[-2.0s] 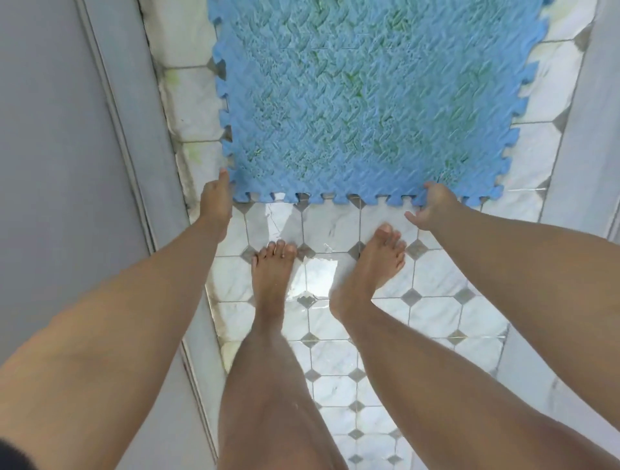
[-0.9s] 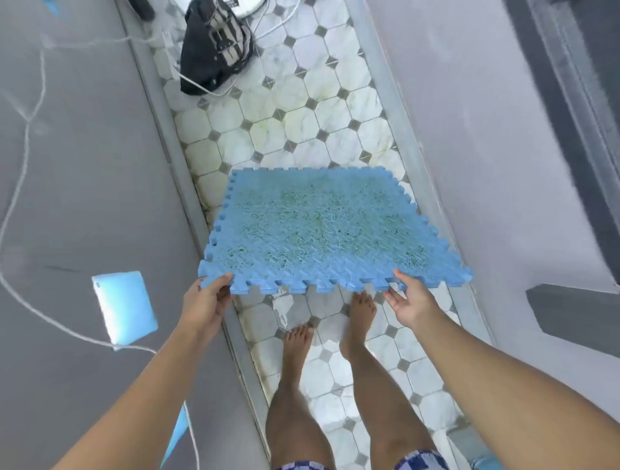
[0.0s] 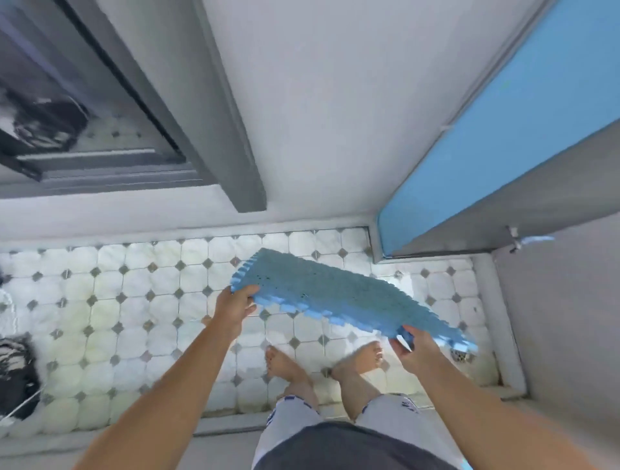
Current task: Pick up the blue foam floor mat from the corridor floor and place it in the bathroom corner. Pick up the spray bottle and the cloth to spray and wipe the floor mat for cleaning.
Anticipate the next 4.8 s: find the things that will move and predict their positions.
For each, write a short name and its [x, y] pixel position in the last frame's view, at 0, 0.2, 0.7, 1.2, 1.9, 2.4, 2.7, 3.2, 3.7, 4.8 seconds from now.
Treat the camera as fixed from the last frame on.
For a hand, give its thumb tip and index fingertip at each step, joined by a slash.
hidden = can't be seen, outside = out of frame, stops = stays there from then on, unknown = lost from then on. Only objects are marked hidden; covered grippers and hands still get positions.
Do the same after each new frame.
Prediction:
blue foam floor mat: [334, 294] [385, 305] [423, 342] [454, 334] [442, 323] [461, 327] [452, 326] [436, 323] [425, 326] [425, 326]
left hand: [259, 291]/[256, 286] [339, 274]/[337, 270] [437, 271]/[434, 266] [470, 258]/[471, 255] [471, 255]/[471, 251] [469, 266]/[467, 262] unknown
right hand: [405, 328]/[407, 323] [466, 358]/[467, 360] [517, 410]/[525, 411] [541, 406]/[539, 414] [478, 380]/[471, 397] [496, 380]/[495, 396] unknown

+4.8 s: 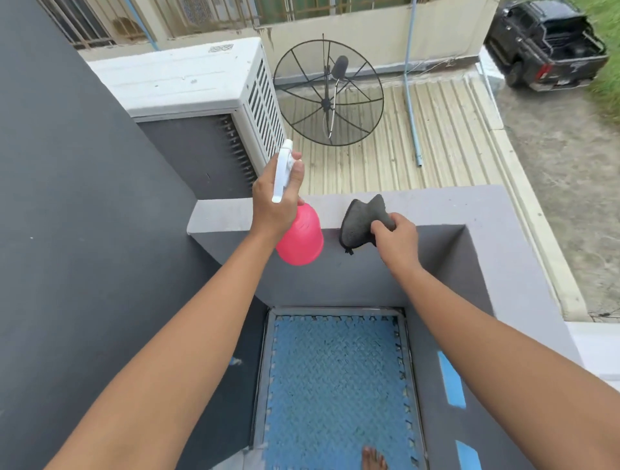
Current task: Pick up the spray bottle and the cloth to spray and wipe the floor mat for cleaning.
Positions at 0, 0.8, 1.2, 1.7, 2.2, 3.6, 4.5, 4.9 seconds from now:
pink spray bottle: [296, 223] outside outside outside outside outside outside outside
gray and yellow cloth: [364, 223] [342, 436] [349, 426] [313, 386] [326, 392] stops
left hand: [297, 161]/[301, 160] [277, 422]/[280, 420] [286, 436]/[286, 435] [287, 444]/[284, 446] [280, 461]/[273, 467] [291, 468]/outside unknown
right hand: [377, 228]/[384, 232] [337, 445]/[337, 401] [340, 431]/[345, 424] [310, 386]/[322, 386] [324, 392]/[325, 392] [327, 392]/[331, 390] stops

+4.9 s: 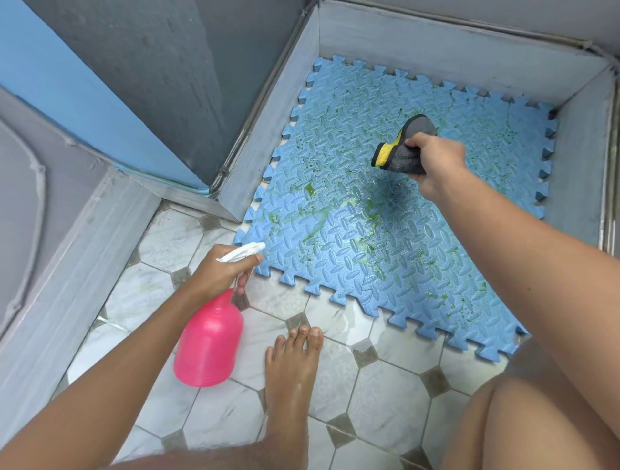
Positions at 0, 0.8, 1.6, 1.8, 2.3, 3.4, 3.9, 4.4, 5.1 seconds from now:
pink spray bottle: [212, 332] [208, 341] [210, 333] [219, 311] [232, 288] [197, 305] [193, 295] [197, 292] [212, 293]
gray and yellow cloth: [404, 147] [400, 150] [396, 153] [396, 152] [396, 153] [335, 153] [276, 213] [288, 259] [332, 265]
left hand: [265, 256]/[250, 276] [267, 271]/[257, 281] [254, 254]/[248, 265] [255, 234]/[245, 257] [277, 210]/[267, 227] [249, 236]/[242, 246] [223, 221]/[223, 227] [242, 222]/[243, 229] [269, 230]/[261, 240]
right hand: [406, 142]/[416, 140] [401, 142]/[410, 141] [397, 145]/[408, 144] [396, 146]/[408, 143] [397, 146]/[411, 144] [337, 161]/[332, 146] [279, 238]/[267, 233] [295, 287]/[283, 280] [347, 284]/[329, 281]

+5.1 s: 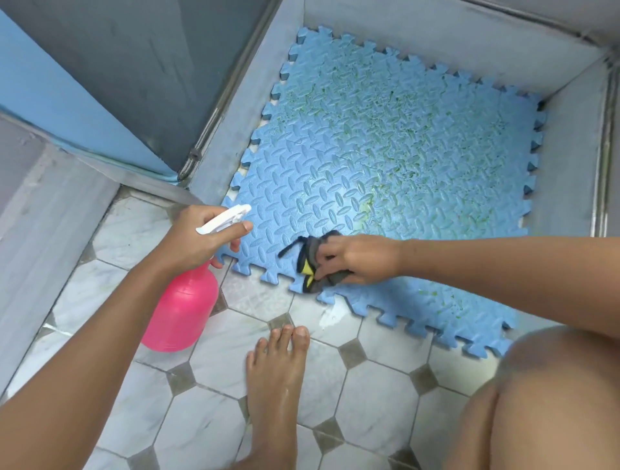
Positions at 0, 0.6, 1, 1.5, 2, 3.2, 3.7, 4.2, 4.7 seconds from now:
pink spray bottle: [184, 298] [194, 297] [262, 285] [286, 287] [293, 287] [287, 293] [287, 291] [288, 291] [279, 287]
gray and yellow cloth: [320, 262] [360, 266] [510, 200] [512, 202] [377, 217] [430, 290] [438, 310] [463, 321] [445, 186]
left hand: [250, 224]/[241, 236] [274, 231]/[260, 247] [360, 241]/[327, 245] [380, 229]/[347, 245] [378, 210]/[363, 229] [379, 245]/[360, 246] [378, 243]/[361, 246] [382, 239]/[361, 243] [354, 197]/[343, 222]
right hand: [335, 282]/[316, 279] [376, 284]/[357, 281] [515, 204]/[510, 193] [514, 202]/[518, 189] [392, 239]/[370, 225] [445, 306]/[426, 294] [470, 339]/[454, 332] [492, 354]/[483, 336] [427, 219]/[425, 209]

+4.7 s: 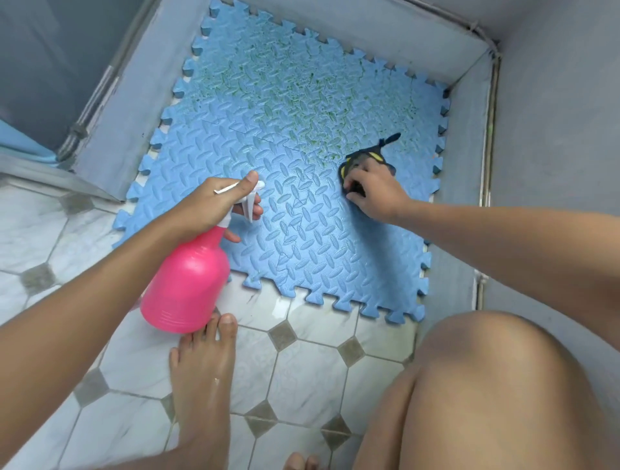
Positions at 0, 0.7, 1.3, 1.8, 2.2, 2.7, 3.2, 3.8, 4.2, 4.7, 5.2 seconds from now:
pink spray bottle: [190, 274] [132, 254] [144, 217] [201, 194] [199, 183] [198, 189] [199, 190] [176, 184] [156, 193] [143, 214] [132, 220]
gray and yellow cloth: [363, 167] [285, 198] [306, 173] [368, 167] [394, 141] [275, 158] [413, 142] [376, 114] [214, 97] [316, 97] [229, 47]
left hand: [260, 174]/[261, 203] [169, 131]/[191, 176] [162, 79]/[193, 132] [282, 129]/[259, 145] [266, 97]/[248, 124] [252, 101]/[233, 116] [255, 106]/[233, 122] [217, 86]/[207, 110] [175, 83]/[157, 115] [181, 100]/[163, 137] [133, 106]/[128, 140]
right hand: [349, 200]/[348, 190] [293, 224]/[288, 203] [317, 188]/[313, 171] [376, 186]/[377, 175] [399, 156]/[402, 146] [294, 170]/[279, 157] [408, 164]/[422, 148] [365, 128]/[379, 114] [216, 126]/[211, 108] [317, 112]/[323, 97] [224, 63]/[226, 50]

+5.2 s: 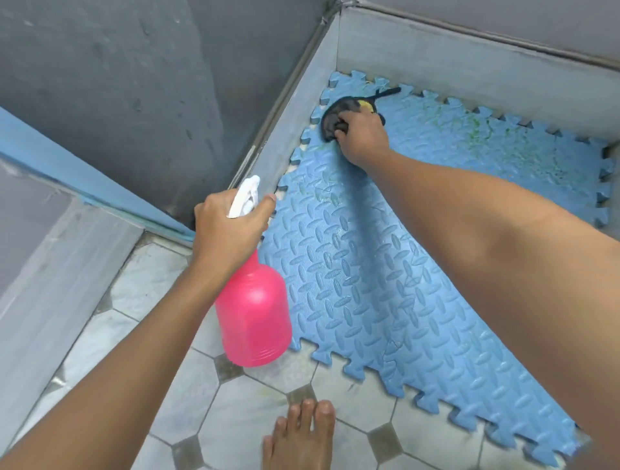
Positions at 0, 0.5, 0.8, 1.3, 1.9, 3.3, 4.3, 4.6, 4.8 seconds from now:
pink spray bottle: [252, 300] [250, 301] [251, 302] [250, 304] [230, 301] [360, 180] [363, 190] [351, 193] [347, 190]
gray and yellow cloth: [347, 116] [355, 169] [301, 202] [386, 169] [275, 217] [586, 171] [593, 155] [466, 118] [393, 160]
left hand: [269, 192]/[257, 219] [263, 194]/[254, 219] [266, 193]/[261, 220] [276, 198]/[264, 225] [263, 208]/[232, 236] [448, 106]/[394, 126] [446, 136]/[414, 148] [422, 126]/[399, 135] [411, 120]/[392, 128]
right hand: [340, 132]/[343, 119] [369, 183]/[355, 173] [311, 231]/[296, 219] [398, 170]/[406, 151] [294, 222]/[272, 212] [573, 187]/[588, 187] [577, 173]/[597, 170] [454, 140]/[460, 126] [394, 183]/[392, 160]

